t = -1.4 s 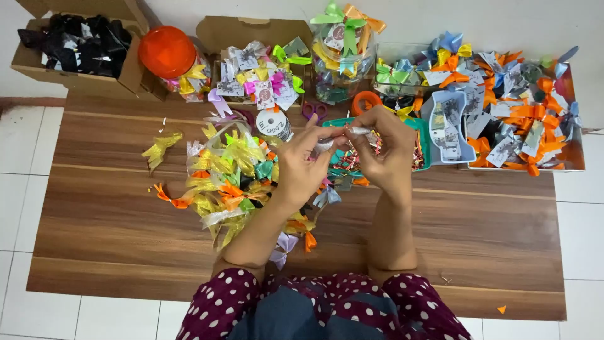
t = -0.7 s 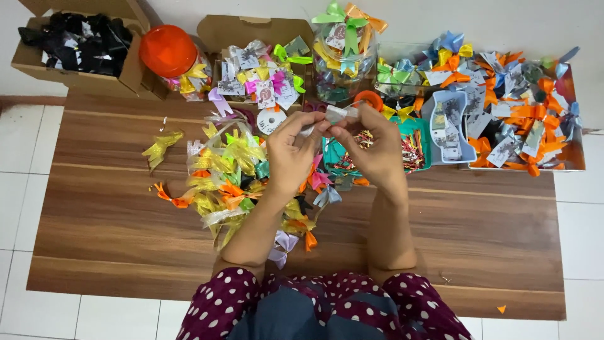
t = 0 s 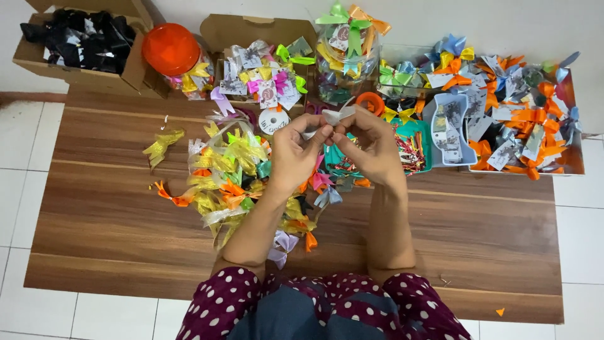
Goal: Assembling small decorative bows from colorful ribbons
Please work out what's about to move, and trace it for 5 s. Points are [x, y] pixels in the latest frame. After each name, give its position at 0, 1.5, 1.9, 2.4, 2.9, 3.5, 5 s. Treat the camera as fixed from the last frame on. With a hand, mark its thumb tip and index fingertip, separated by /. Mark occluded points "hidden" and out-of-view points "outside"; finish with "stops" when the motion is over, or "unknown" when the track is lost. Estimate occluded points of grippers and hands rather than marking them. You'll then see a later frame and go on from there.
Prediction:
white ribbon bow with twist tie: [332, 121] [328, 122] [323, 118] [325, 123] [339, 133] [343, 134] [334, 135]
left hand: [328, 124]/[332, 124] [323, 126]/[322, 118] [317, 122]/[317, 116] [319, 127]/[321, 119] [330, 144]/[332, 131] [345, 153]/[335, 127] [328, 136]/[330, 135]
right hand: [332, 136]/[334, 139] [332, 133]/[331, 134] [325, 130]/[324, 131] [332, 139]/[353, 105] [353, 129]/[355, 114] [347, 128]/[347, 127] [334, 137]/[335, 128]

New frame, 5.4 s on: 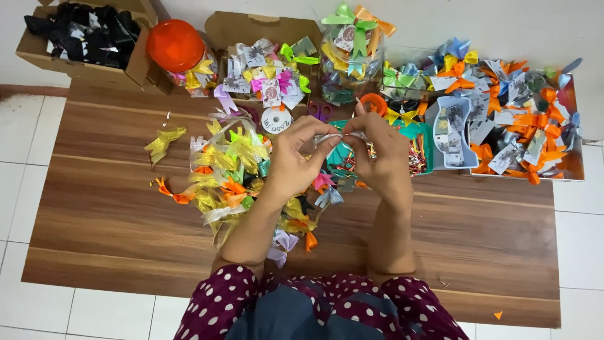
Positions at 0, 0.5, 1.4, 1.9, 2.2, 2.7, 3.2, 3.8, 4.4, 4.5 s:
white ribbon bow with twist tie: [341, 136] [343, 133] [344, 121] [348, 123] [339, 122] [343, 128] [355, 135] stops
left hand: [336, 137]/[339, 135] [338, 134]/[341, 133] [334, 128]/[329, 119] [339, 133]/[347, 118] [334, 123]/[336, 119] [340, 136]/[341, 137] [355, 145]/[352, 147] [350, 147]/[351, 146] [344, 142]/[344, 144] [348, 145]/[346, 145]
right hand: [342, 131]/[341, 131] [344, 129]/[343, 128] [339, 137]/[382, 78] [348, 142]/[377, 82] [343, 145]/[370, 85] [359, 130]/[376, 84] [355, 134]/[359, 134] [359, 131]/[362, 115] [356, 140]/[345, 155] [370, 139]/[347, 154]

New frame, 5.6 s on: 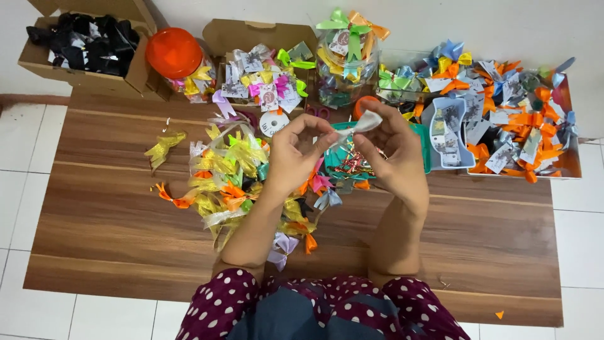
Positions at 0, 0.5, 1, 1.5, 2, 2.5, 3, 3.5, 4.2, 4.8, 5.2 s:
white ribbon bow with twist tie: [351, 131] [346, 130] [351, 124] [348, 131] [356, 133] [346, 131] [345, 127] [343, 122] stops
left hand: [337, 135]/[331, 131] [330, 130]/[326, 128] [347, 141]/[340, 118] [340, 134]/[344, 129] [351, 142]/[346, 131] [346, 134]/[341, 128] [344, 131]/[340, 126] [341, 125]/[339, 120] stops
right hand: [354, 139]/[364, 103] [340, 150]/[378, 85] [345, 147]/[387, 83] [334, 157]/[374, 89] [361, 132]/[366, 126] [353, 129]/[355, 125] [345, 125]/[348, 123] [346, 119]/[351, 123] [344, 118]/[344, 122] [343, 123]/[345, 133] [350, 120]/[355, 122]

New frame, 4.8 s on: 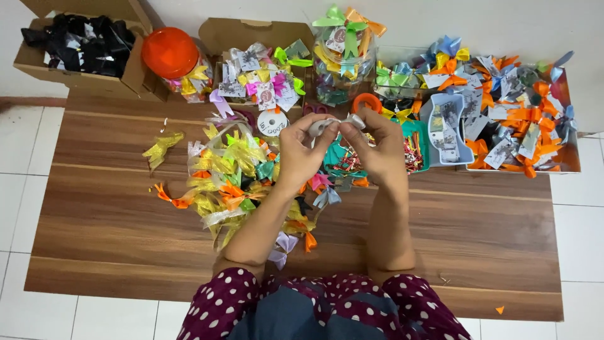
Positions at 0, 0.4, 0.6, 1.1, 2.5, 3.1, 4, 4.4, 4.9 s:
white ribbon bow with twist tie: [340, 122] [342, 120] [341, 119] [333, 115] [317, 105] [323, 107] [334, 112] [340, 117] [339, 116]
small white printed paper tag: hidden hidden hidden hidden [341, 124] [343, 128] [341, 128] [348, 139] [342, 141]
left hand: [336, 123]/[338, 122] [338, 124]/[337, 118] [336, 121]/[336, 116] [327, 119]/[325, 112] [312, 112]/[313, 103] [313, 116]/[314, 109] [331, 122]/[332, 117] [340, 124]/[341, 125] [335, 121]/[339, 125]
right hand: [341, 122]/[342, 131] [347, 118]/[352, 120] [343, 122]/[348, 117] [443, 130]/[451, 129] [349, 143]/[359, 133] [350, 126]/[351, 129] [346, 122]/[358, 108] [345, 120]/[344, 129] [348, 120]/[339, 128]

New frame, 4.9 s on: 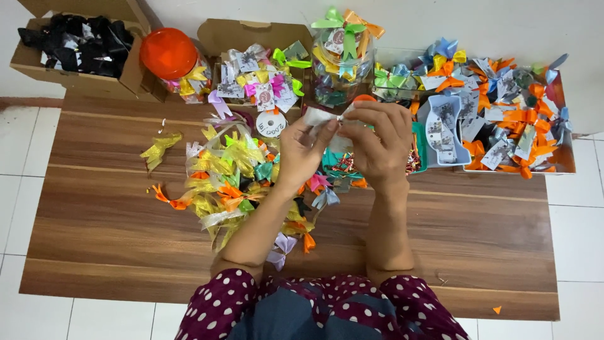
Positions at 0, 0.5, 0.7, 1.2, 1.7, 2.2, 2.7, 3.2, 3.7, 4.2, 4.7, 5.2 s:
white ribbon bow with twist tie: [338, 117] [339, 120] [341, 118] [339, 121] [341, 128] [341, 127] [343, 126] [339, 123] [344, 127] [341, 126] [343, 133] [349, 134]
small white printed paper tag: [341, 142] [343, 143] [346, 144] [339, 146] [340, 150] [336, 145] [338, 144] [340, 139] [344, 145] [340, 143] [346, 153] [351, 152]
left hand: [333, 123]/[338, 127] [329, 123]/[341, 122] [336, 130]/[347, 119] [331, 128]/[343, 116] [343, 135]/[349, 119] [336, 130]/[342, 123] [337, 129]/[340, 125] [333, 128]/[337, 127] [340, 130]/[344, 127] [336, 130]/[340, 126] [346, 137]/[347, 131] [349, 138]/[353, 132]
right hand: [346, 121]/[338, 129] [354, 116]/[344, 129] [356, 115]/[343, 127] [354, 117]/[341, 129] [355, 115]/[342, 123] [348, 131]/[352, 108] [352, 124]/[347, 126] [358, 127]/[356, 126] [355, 128]/[352, 122] [355, 135]/[349, 135] [348, 128]/[346, 127] [359, 125]/[358, 125]

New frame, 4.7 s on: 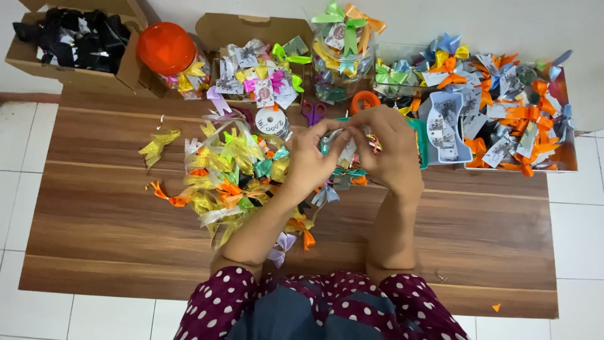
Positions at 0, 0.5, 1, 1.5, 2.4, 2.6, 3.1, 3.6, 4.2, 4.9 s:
white ribbon bow with twist tie: [344, 130] [350, 132] [350, 131] [349, 132] [349, 123] [350, 122] [344, 124] [342, 126] [315, 103] [242, 41]
small white printed paper tag: [346, 150] [352, 150] [352, 149] [350, 151] [344, 146] [349, 148] [339, 145] [337, 146] [319, 125] [253, 52]
left hand: [347, 134]/[348, 128] [350, 136]/[354, 129] [350, 136]/[354, 130] [348, 135]/[351, 127] [336, 123]/[339, 124] [345, 127]/[344, 116] [340, 126]/[340, 120] [340, 129]/[339, 124] [313, 105]/[313, 102] [245, 89]/[240, 71]
right hand: [349, 126]/[347, 124] [360, 122]/[360, 123] [361, 119]/[362, 122] [353, 125]/[347, 127] [356, 124]/[360, 106] [357, 121]/[366, 106] [350, 126]/[358, 106] [344, 128]/[353, 107] [331, 129]/[343, 90] [276, 84]/[273, 62]

